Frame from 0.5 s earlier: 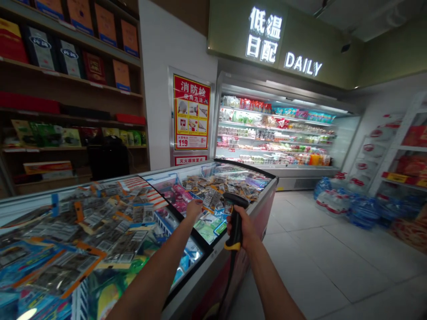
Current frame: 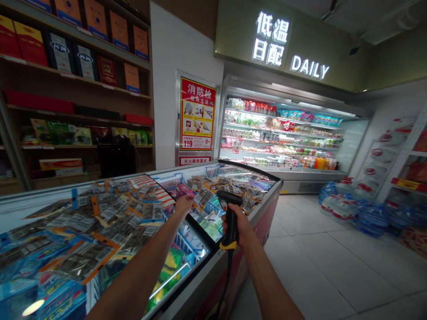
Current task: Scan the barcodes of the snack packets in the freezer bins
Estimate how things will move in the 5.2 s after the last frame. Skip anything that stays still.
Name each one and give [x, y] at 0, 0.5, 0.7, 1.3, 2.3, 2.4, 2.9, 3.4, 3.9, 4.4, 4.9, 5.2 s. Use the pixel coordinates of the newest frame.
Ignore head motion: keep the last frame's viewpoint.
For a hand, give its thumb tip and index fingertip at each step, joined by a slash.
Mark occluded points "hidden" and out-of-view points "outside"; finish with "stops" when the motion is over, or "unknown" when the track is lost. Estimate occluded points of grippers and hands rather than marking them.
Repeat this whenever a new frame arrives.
black and yellow barcode scanner: [231, 219] [227, 219] [228, 218] [223, 205] [212, 200] [214, 200] [215, 201] [218, 202] [216, 198] [214, 202] [215, 204] [213, 207]
orange-edged snack packet: [201, 199] [162, 204] [167, 202] [135, 202] hidden hidden hidden hidden hidden hidden hidden hidden
orange-edged snack packet: hidden hidden hidden hidden [196, 189] [198, 189] [181, 190] [147, 207] hidden hidden hidden hidden
left hand: [192, 200]/[195, 198] [152, 203]/[153, 204] [169, 204]/[170, 199] [160, 204]/[156, 203] [191, 191]/[190, 185] [191, 191]/[190, 184] [173, 191]/[173, 184] [172, 201]/[175, 195] [192, 188]/[188, 185] [196, 191]/[197, 186] [193, 191]/[193, 185] [191, 191]/[192, 185]
right hand: [229, 204]/[226, 209] [226, 205]/[223, 212] [226, 205]/[224, 212] [223, 194]/[221, 200] [213, 190]/[210, 195] [215, 190]/[211, 195] [218, 192]/[214, 195] [219, 194]/[217, 197] [218, 189]/[217, 194] [213, 192]/[212, 197] [214, 194]/[211, 199] [212, 196]/[209, 201]

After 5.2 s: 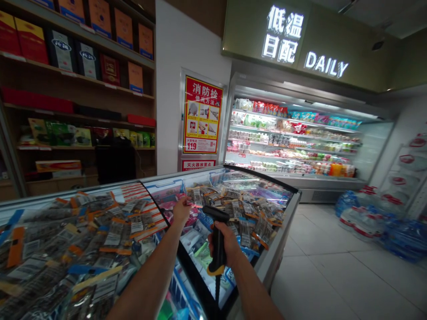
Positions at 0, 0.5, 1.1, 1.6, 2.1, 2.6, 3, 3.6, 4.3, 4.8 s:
black and yellow barcode scanner: [218, 238] [221, 232] [246, 231] [259, 237] [278, 239] [250, 225] [224, 234] [224, 237] stops
clear snack packet with barcode: [197, 196] [187, 195] [123, 223] hidden hidden hidden hidden hidden hidden hidden
blue-edged snack packet: hidden hidden hidden hidden [244, 228] [214, 222] [200, 209] [201, 206] [205, 205] [205, 203]
left hand: [190, 207]/[192, 199] [178, 205]/[181, 197] [155, 213]/[152, 201] [163, 218]/[151, 214] [260, 242]/[255, 220] [222, 228]/[215, 209] [198, 213]/[196, 200] [197, 214]/[193, 196] [199, 216]/[197, 195] [198, 212]/[196, 193]
right hand: [217, 221]/[212, 228] [221, 218]/[217, 223] [248, 218]/[243, 222] [260, 225]/[255, 229] [277, 226]/[274, 231] [251, 214]/[247, 218] [225, 218]/[219, 225] [227, 221]/[219, 228] [231, 222]/[221, 227] [230, 223]/[221, 229]

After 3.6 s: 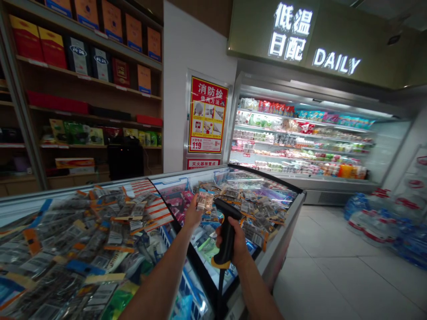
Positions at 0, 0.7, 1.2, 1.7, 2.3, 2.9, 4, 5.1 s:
black and yellow barcode scanner: [226, 231] [229, 231] [228, 233] [226, 237] [223, 242] [230, 232] [230, 237] [229, 240]
blue-edged snack packet: [205, 203] [209, 202] [208, 199] [205, 199] [205, 201] [175, 204] hidden hidden
blue-edged snack packet: hidden hidden hidden hidden hidden hidden [214, 213] [206, 206]
left hand: [201, 210]/[198, 193] [203, 211]/[201, 192] [202, 208]/[200, 189] [198, 200]/[203, 195] [202, 200]/[203, 197] [167, 203]/[170, 200] [216, 215]/[207, 209] [204, 208]/[196, 191]
right hand: [229, 217]/[221, 223] [233, 217]/[223, 222] [232, 218]/[223, 223] [228, 221]/[220, 226] [228, 223]/[219, 229] [231, 217]/[226, 223] [233, 223]/[227, 226] [232, 225]/[225, 231]

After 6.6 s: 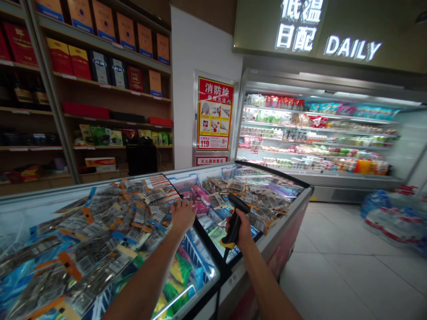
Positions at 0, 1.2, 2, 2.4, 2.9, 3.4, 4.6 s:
black and yellow barcode scanner: [235, 220] [232, 222] [231, 226] [232, 225] [240, 223] [268, 225] [245, 228]
clear snack packet with barcode: hidden [211, 201] [205, 193] [175, 199] [153, 213] hidden hidden
yellow-edged snack packet: hidden hidden hidden hidden hidden [228, 201] [212, 199]
left hand: [193, 207]/[194, 202] [207, 202]/[205, 190] [198, 194]/[193, 184] [170, 197]/[173, 190] [175, 209]/[177, 209] [225, 204]/[225, 196] [206, 206]/[208, 200]
right hand: [236, 209]/[232, 212] [234, 210]/[229, 215] [230, 212]/[224, 218] [231, 212]/[226, 217] [240, 211]/[236, 216] [269, 213]/[264, 218] [245, 211]/[240, 218]

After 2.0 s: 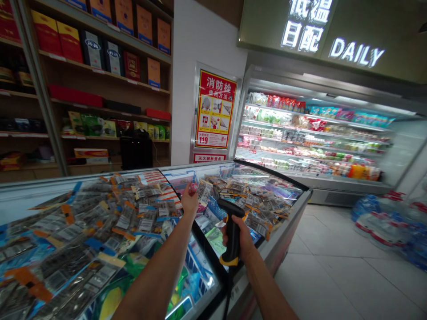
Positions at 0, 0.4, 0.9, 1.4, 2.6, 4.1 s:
black and yellow barcode scanner: [232, 230] [234, 229] [243, 228] [273, 231] [250, 234] [286, 244]
clear snack packet with barcode: [204, 192] [172, 198] [147, 212] hidden hidden hidden
yellow-edged snack packet: hidden hidden hidden [228, 202] [212, 199] hidden
left hand: [197, 193]/[192, 182] [166, 195]/[169, 188] [171, 209]/[174, 208] [226, 205]/[225, 197] [205, 207]/[208, 201] [251, 223]/[246, 217]
right hand: [232, 216]/[225, 222] [234, 216]/[228, 220] [244, 215]/[239, 220] [274, 218]/[269, 224] [251, 215]/[244, 223] [286, 226]/[280, 234]

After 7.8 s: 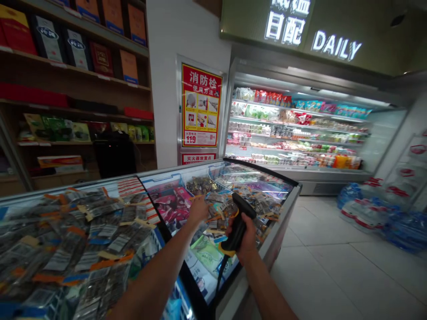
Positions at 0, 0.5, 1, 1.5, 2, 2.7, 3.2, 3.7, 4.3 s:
black and yellow barcode scanner: [238, 223] [216, 231] [219, 260] [224, 265] [236, 257] [246, 258] [247, 264] [226, 283] [233, 257]
orange-edged snack packet: [209, 205] [194, 213] [187, 210] [179, 207] [127, 226] [131, 234] [131, 234] [131, 234] hidden
orange-edged snack packet: hidden hidden hidden hidden hidden hidden [211, 217] [184, 214] [150, 210]
left hand: [209, 205]/[210, 202] [190, 221]/[186, 201] unknown
right hand: [242, 213]/[236, 215] [219, 216]/[213, 222] [214, 236]/[210, 244] [219, 240]/[214, 249] [233, 236]/[230, 245] [245, 237]/[241, 245] [244, 240]/[239, 248] [224, 251]/[217, 262] [232, 235]/[228, 243]

